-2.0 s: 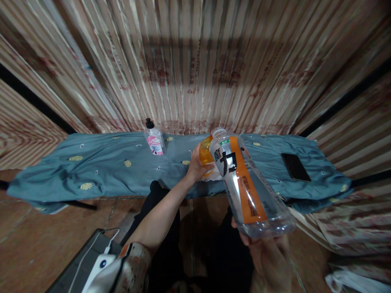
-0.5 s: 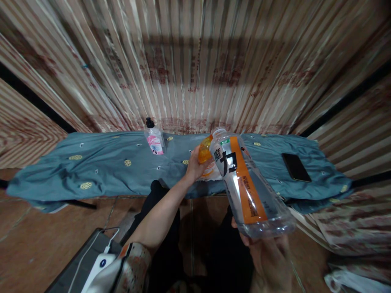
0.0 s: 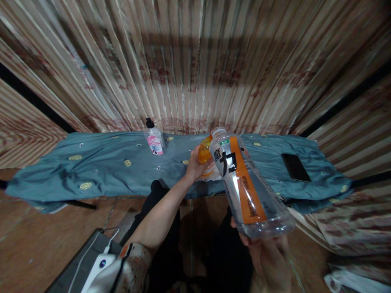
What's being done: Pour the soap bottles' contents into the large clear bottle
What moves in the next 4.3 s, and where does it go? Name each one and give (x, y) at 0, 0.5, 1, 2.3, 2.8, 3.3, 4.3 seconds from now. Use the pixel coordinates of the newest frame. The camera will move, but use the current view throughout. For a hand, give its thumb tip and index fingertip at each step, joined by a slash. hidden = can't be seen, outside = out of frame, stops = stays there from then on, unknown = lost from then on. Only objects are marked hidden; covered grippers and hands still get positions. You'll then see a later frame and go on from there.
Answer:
right hand: (262, 223)/(256, 219) (260, 224)/(254, 208) (259, 225)/(254, 219) (256, 223)/(252, 220) (257, 224)/(251, 221) stops

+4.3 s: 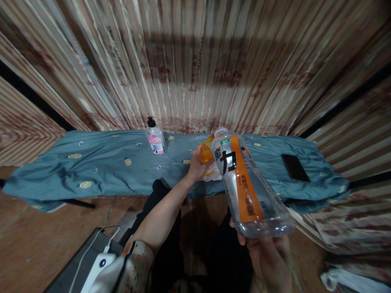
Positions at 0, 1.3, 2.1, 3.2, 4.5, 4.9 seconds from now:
right hand: (262, 223)/(256, 224) (261, 224)/(256, 216) (260, 224)/(257, 219) (253, 222)/(250, 211) stops

